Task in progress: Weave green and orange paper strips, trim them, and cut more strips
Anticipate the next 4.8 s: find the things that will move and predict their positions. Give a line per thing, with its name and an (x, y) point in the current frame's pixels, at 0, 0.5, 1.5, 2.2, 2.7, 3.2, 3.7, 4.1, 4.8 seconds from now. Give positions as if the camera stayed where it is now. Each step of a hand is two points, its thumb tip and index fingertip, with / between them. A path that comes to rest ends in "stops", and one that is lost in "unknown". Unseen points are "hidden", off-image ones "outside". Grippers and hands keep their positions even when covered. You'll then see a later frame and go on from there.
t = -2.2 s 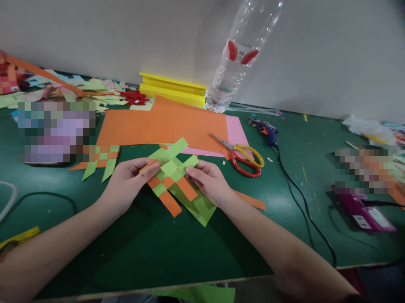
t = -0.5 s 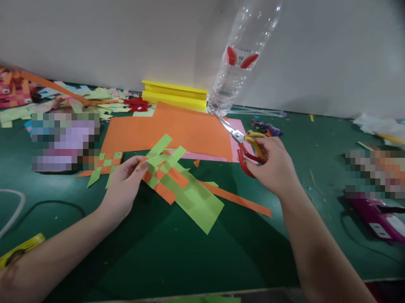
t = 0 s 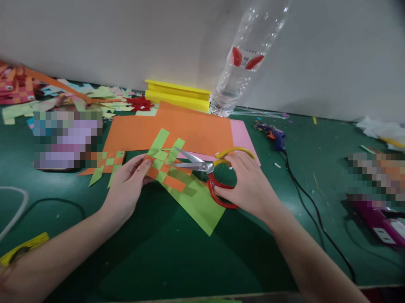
woven green and orange paper piece: (163, 164) (173, 169) (174, 173) (174, 172) (177, 175) (177, 177) (176, 177) (177, 176) (175, 171)
scissors with red and yellow handles: (210, 169) (205, 173) (227, 158) (230, 163) (203, 175) (202, 177) (202, 177) (202, 175) (208, 169)
left hand: (152, 159)/(154, 158) (166, 170)/(166, 165) (167, 171)/(166, 165) (167, 171)/(168, 164) (171, 178)/(169, 172) (173, 180)/(172, 174) (173, 180)/(173, 173) (173, 178)/(173, 171) (169, 174)/(167, 168)
right hand: (217, 182)/(219, 162) (212, 185)/(214, 166) (220, 172)/(221, 160) (221, 175)/(218, 165) (210, 189)/(213, 165) (208, 191)/(211, 167) (209, 189)/(210, 168) (211, 187)/(210, 168) (212, 188)/(216, 164)

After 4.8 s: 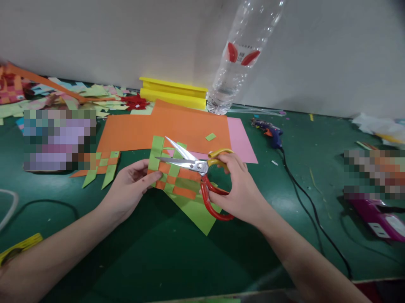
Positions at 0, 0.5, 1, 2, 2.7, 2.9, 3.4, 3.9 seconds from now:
scissors with red and yellow handles: (204, 167) (197, 176) (196, 179) (193, 182) (193, 180) (194, 180) (194, 179) (199, 174)
left hand: (163, 174)/(162, 167) (163, 179)/(163, 169) (161, 182)/(155, 161) (163, 184)/(153, 157) (161, 183)/(155, 156) (163, 182)/(154, 157) (162, 180)/(154, 157) (163, 174)/(151, 158)
right hand: (208, 187)/(212, 162) (205, 189)/(207, 166) (203, 191)/(206, 167) (202, 195)/(204, 169) (203, 194)/(202, 171) (203, 193)/(202, 171) (204, 192)/(202, 171) (208, 188)/(208, 166)

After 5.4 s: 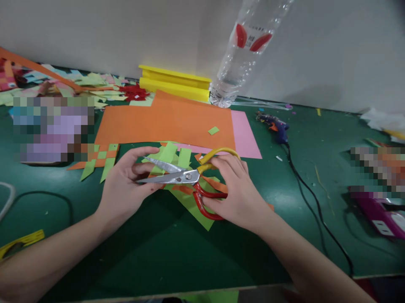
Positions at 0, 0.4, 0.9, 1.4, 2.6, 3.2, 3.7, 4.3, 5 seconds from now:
woven green and orange paper piece: (171, 172) (170, 171) (170, 172) (170, 171) (168, 163) (171, 172) (178, 166) (167, 155) (166, 164)
scissors with red and yellow handles: (195, 177) (196, 174) (196, 174) (197, 171) (228, 146) (233, 143) (234, 142) (218, 155) (210, 167)
left hand: (163, 180)/(158, 153) (163, 178)/(157, 152) (165, 178)/(157, 151) (169, 174)/(157, 154) (160, 165)/(156, 162) (160, 177)/(173, 179) (152, 164)/(167, 161) (151, 153)/(152, 150) (154, 160)/(156, 159)
right hand: (204, 191)/(205, 166) (204, 188)/(207, 164) (207, 187)/(206, 165) (210, 183)/(206, 163) (217, 166)/(229, 144) (223, 159)/(232, 135) (221, 159)/(232, 138) (224, 167)/(224, 148) (222, 176)/(216, 158)

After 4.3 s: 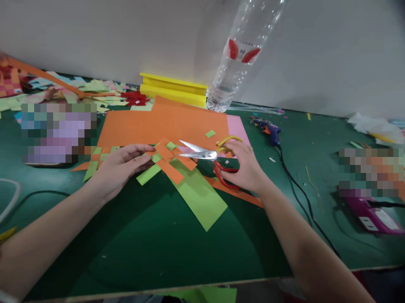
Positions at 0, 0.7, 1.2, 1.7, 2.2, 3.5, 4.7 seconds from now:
woven green and orange paper piece: (166, 157) (166, 165) (166, 168) (166, 171) (166, 170) (165, 154) (164, 154)
scissors with red and yellow handles: (214, 157) (207, 167) (205, 171) (205, 173) (205, 172) (204, 162) (205, 161)
left hand: (152, 155)/(152, 152) (155, 161)/(156, 160) (156, 163)/(157, 162) (158, 163)/(157, 163) (157, 158)/(157, 154) (160, 164)/(159, 165) (160, 164)/(158, 165)
right hand: (220, 168)/(219, 149) (218, 176)/(212, 159) (216, 177)/(208, 161) (215, 177)/(208, 164) (215, 175)/(209, 161) (215, 170)/(212, 155) (216, 170)/(212, 156)

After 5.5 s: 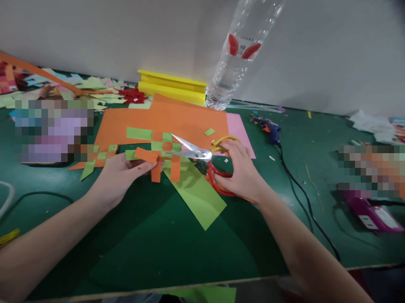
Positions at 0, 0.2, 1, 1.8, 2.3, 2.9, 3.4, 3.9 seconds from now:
woven green and orange paper piece: (163, 151) (165, 153) (168, 155) (169, 156) (167, 151) (167, 151) (171, 152) (166, 150)
scissors with red and yellow handles: (208, 156) (204, 163) (199, 168) (198, 168) (203, 160) (214, 148) (214, 149) (217, 146)
left hand: (157, 163)/(153, 163) (160, 167)/(156, 162) (164, 177)/(161, 173) (165, 175)/(162, 168) (163, 170)/(160, 168) (163, 168)/(149, 147) (156, 166)/(146, 143) (155, 160)/(149, 146)
right hand: (214, 172)/(214, 150) (210, 176)/(212, 152) (206, 183)/(205, 157) (206, 181)/(204, 159) (211, 174)/(209, 156) (219, 162)/(222, 148) (220, 162)/(223, 149) (221, 161)/(225, 147)

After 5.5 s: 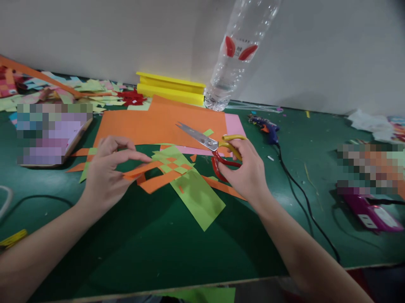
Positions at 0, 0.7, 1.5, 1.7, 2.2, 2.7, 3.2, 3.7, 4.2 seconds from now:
woven green and orange paper piece: (167, 167) (154, 162) (155, 157) (155, 154) (152, 162) (151, 166) (149, 153) (148, 160) (160, 174)
scissors with red and yellow handles: (215, 146) (216, 144) (202, 159) (203, 157) (200, 160) (199, 164) (204, 157) (209, 156) (208, 155)
left hand: (144, 165)/(148, 162) (146, 154)/(139, 153) (119, 143)/(129, 146) (119, 145)/(122, 145) (140, 162)/(134, 144) (155, 169)/(149, 156) (143, 158)/(134, 153) (140, 168)/(143, 166) (147, 180)/(165, 183)
right hand: (219, 160)/(223, 148) (220, 160)/(224, 145) (210, 168)/(212, 154) (211, 168)/(213, 153) (211, 170)/(211, 155) (208, 172)/(207, 157) (211, 172)/(213, 153) stops

